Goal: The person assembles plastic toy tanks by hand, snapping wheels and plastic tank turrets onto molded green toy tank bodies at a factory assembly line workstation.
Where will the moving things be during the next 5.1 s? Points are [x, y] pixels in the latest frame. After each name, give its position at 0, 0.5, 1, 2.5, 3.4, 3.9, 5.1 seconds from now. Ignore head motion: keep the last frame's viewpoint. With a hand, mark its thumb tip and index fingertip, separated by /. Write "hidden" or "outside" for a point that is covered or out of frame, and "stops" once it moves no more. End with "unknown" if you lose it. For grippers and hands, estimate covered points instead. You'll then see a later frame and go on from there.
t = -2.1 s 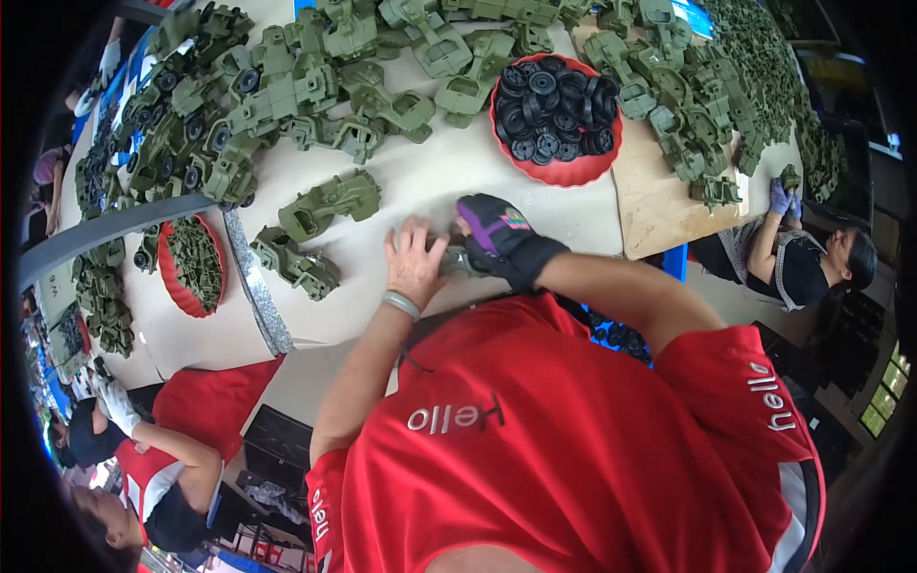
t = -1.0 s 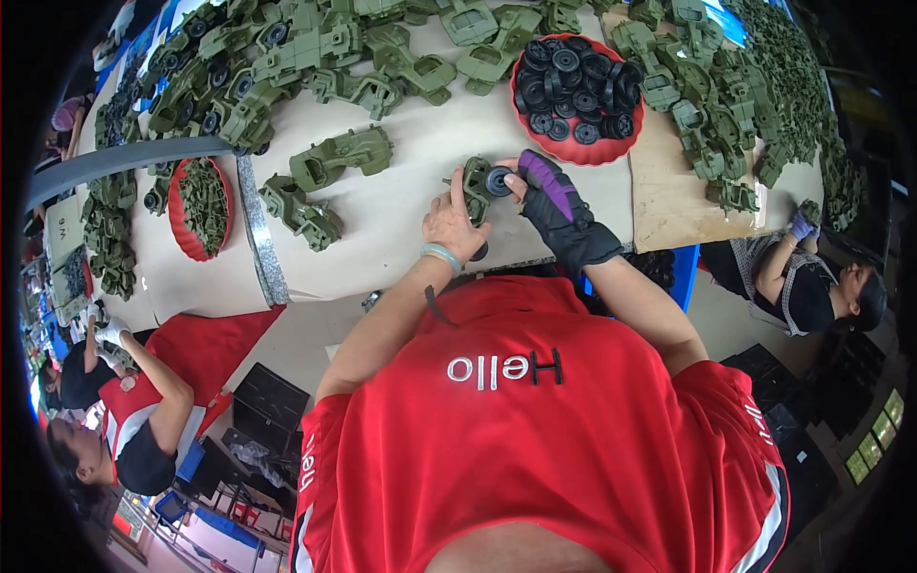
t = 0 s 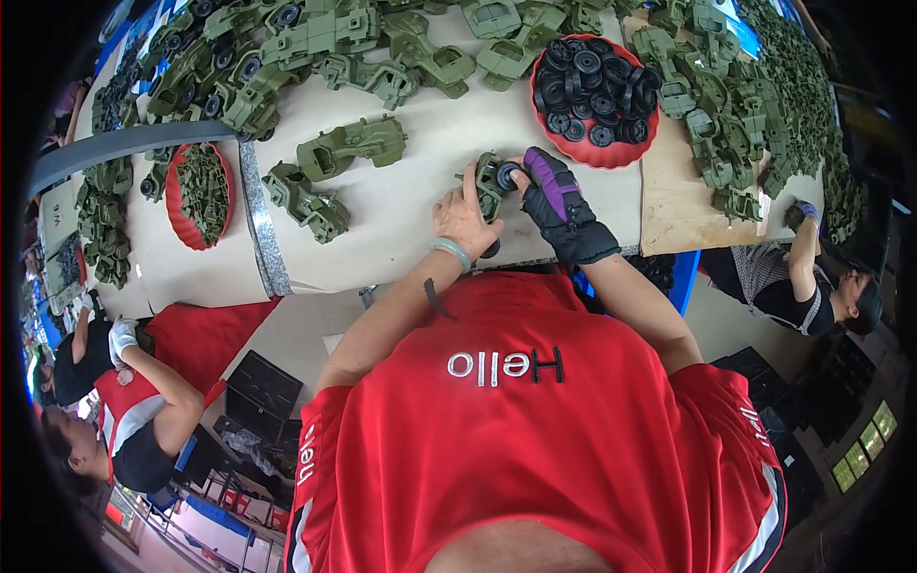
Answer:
green toy vehicle body: [489, 191] [489, 190] [485, 208] [490, 171] [495, 222] stops
black plastic wheel: hidden hidden hidden [577, 127] [528, 214] [525, 211] hidden
left hand: [495, 223]/[468, 162] [496, 223]/[468, 163] [495, 225]/[467, 174] [459, 217]/[465, 181] [473, 241]/[466, 207] [475, 242]/[468, 208] [470, 231]/[477, 188]
right hand: [517, 173]/[516, 165] [497, 160]/[487, 133] [470, 172]/[465, 156] [568, 138]/[580, 127] [538, 235]/[523, 203] [532, 230]/[523, 198] [497, 204]/[496, 186]

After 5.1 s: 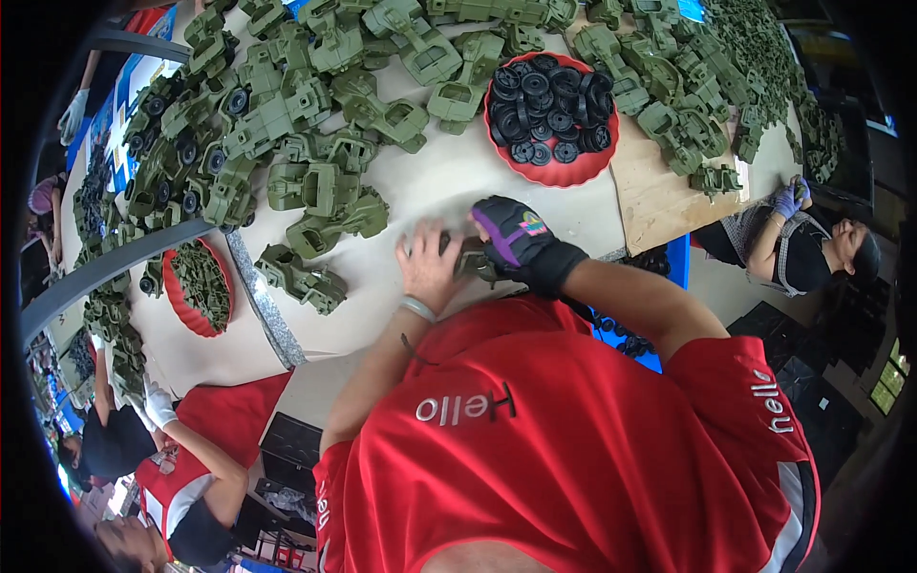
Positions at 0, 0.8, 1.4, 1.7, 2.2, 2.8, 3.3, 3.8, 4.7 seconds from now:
green toy vehicle body: [477, 261] [462, 226] [466, 229] [466, 232] [467, 231] [467, 229] [467, 254] [470, 258] [205, 136]
black plastic wheel: hidden [537, 164] [499, 209] [475, 224] [477, 222] [480, 226] hidden hidden hidden
left hand: [461, 272]/[458, 232] [485, 258]/[440, 221] [489, 261]/[440, 225] [491, 258]/[444, 223] [491, 259]/[446, 224] [490, 262]/[445, 224] [491, 268]/[459, 239] [493, 268]/[456, 229] [162, 146]/[183, 134]
right hand: [480, 244]/[475, 227] [522, 166]/[531, 162] [507, 212]/[498, 200] [487, 237]/[468, 216] [493, 241]/[476, 222] [485, 225]/[468, 197] [432, 215]/[425, 199] [426, 213]/[429, 200] [550, 223]/[548, 216]

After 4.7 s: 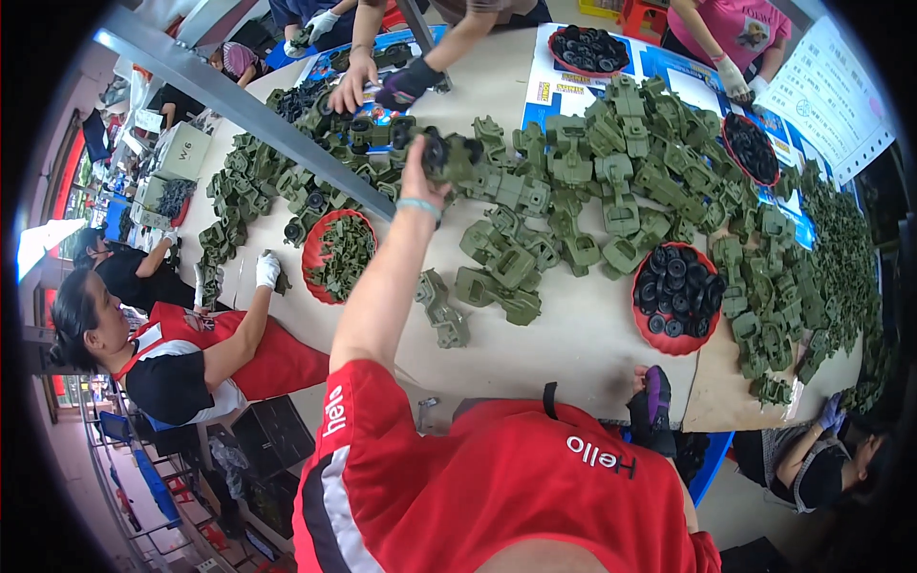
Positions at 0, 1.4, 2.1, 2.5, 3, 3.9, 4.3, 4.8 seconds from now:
green toy vehicle body: [509, 188] [563, 265] [589, 344] [587, 356] [585, 368] stops
black plastic wheel: hidden hidden hidden hidden [655, 330] [606, 369] hidden hidden
left hand: [419, 135]/[433, 141] [528, 287]/[538, 241] [566, 363]/[572, 318] [569, 362]/[571, 336] [556, 373]/[572, 345] [557, 371]/[572, 348] [563, 369]/[571, 357] [559, 377]/[573, 355]
right hand: [637, 378]/[638, 373] [668, 341]/[675, 329] [648, 307]/[655, 292] [646, 302]/[654, 286] [653, 339]/[661, 321] [611, 376]/[607, 350] [592, 356]/[593, 346] [594, 363]/[602, 347]

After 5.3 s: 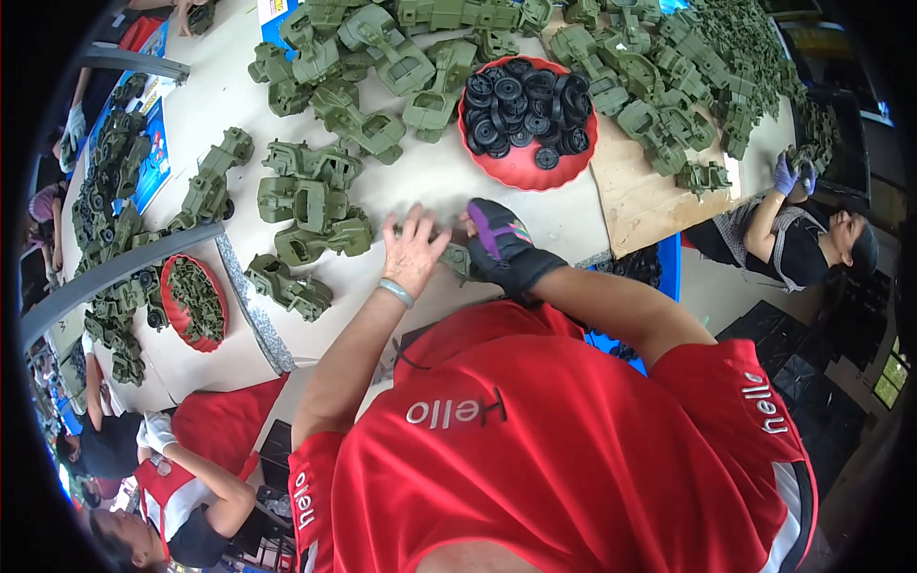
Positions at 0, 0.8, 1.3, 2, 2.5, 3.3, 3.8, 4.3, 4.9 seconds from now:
green toy vehicle body: [456, 258] [445, 226] [445, 225] [448, 223] [450, 223] [454, 252] [447, 233] [443, 211] [474, 249]
black plastic wheel: hidden [506, 221] [494, 218] [477, 214] [459, 214] [460, 215] [461, 216] hidden hidden
black plastic wheel: hidden hidden hidden hidden hidden hidden hidden [507, 182] [523, 216]
left hand: [429, 253]/[445, 230] [471, 251]/[421, 219] [469, 252]/[420, 223] [472, 249]/[422, 222] [477, 250]/[429, 221] [479, 264]/[445, 225] [455, 263]/[407, 233] [448, 265]/[417, 230] [456, 296]/[438, 248]
right hand: [468, 241]/[468, 220] [525, 229]/[510, 215] [517, 254]/[509, 243] [486, 228]/[474, 200] [470, 227]/[448, 200] [423, 225]/[412, 212] [454, 149]/[460, 126] [521, 171]/[509, 158] [530, 233]/[523, 210]

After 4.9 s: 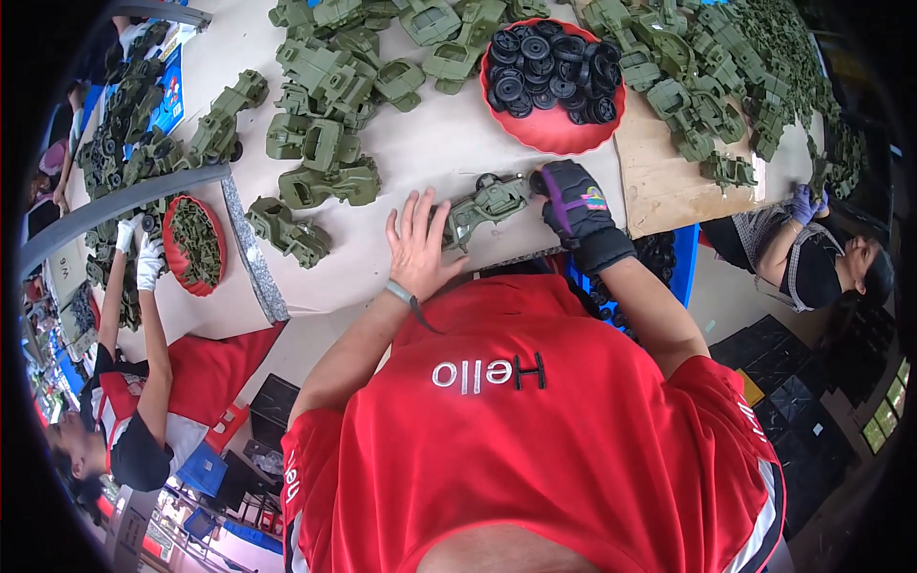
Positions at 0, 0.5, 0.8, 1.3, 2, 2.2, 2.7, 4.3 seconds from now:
green toy vehicle body: [484, 209] [481, 213] [480, 214] [481, 224] [476, 225] [468, 196] [461, 177] [471, 196]
black plastic wheel: [539, 182] [498, 195] [503, 199] hidden hidden hidden [491, 211] [497, 233]
left hand: [460, 257]/[447, 202] [471, 242]/[459, 199] [471, 241]/[463, 197] [471, 249]/[467, 210] [467, 253]/[468, 205] [436, 192]/[447, 146] [498, 208]/[428, 170] [504, 236]/[446, 173]
right hand: [545, 200]/[540, 175] [513, 205]/[488, 180] [510, 217]/[503, 186] [490, 193]/[487, 176] [484, 204]/[478, 186] [494, 178]/[491, 159] [510, 110]/[500, 84] [442, 148]/[442, 137]

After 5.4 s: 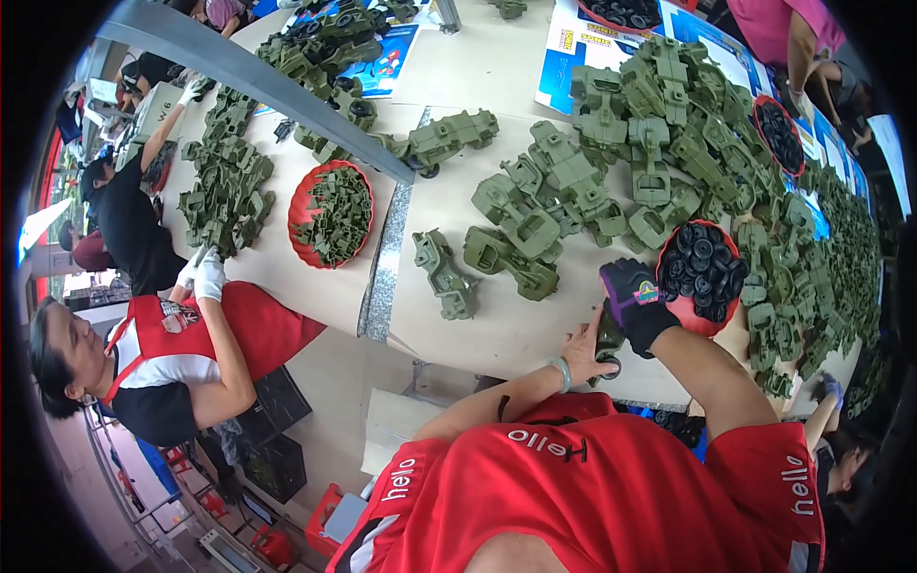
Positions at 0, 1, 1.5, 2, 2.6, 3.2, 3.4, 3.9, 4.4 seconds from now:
green toy vehicle body: [609, 329] [445, 109] [425, 65] [425, 65] [425, 65] [425, 65] [425, 65] [425, 65] hidden
green toy vehicle body: [451, 136] [458, 130] [462, 127] [531, 222] [584, 340] [566, 248] [568, 197] hidden hidden
green toy vehicle body: [446, 274] [446, 274] [446, 274] [446, 274] [446, 274] [468, 191] [472, 140] [490, 81] hidden
heap of green toy vehicle bodies: [587, 172] [587, 172] [587, 172] [587, 172] [587, 172] [583, 147] [581, 104] [551, 35] [620, 64]
left hand: [614, 369]/[596, 301] [433, 84]/[411, 86] [447, 155]/[447, 106] [501, 259]/[490, 211] [448, 295]/[397, 270] [502, 222]/[442, 189] [503, 174]/[446, 146] [540, 110]/[497, 80] [595, 288]/[593, 252]
right hand: [608, 285]/[610, 277] [668, 347]/[669, 340] [642, 384]/[643, 377] [627, 374]/[628, 368] [606, 354]/[620, 335] [567, 224]/[587, 199] [568, 177]/[599, 153] [584, 83]/[579, 42] [696, 340]/[704, 322]

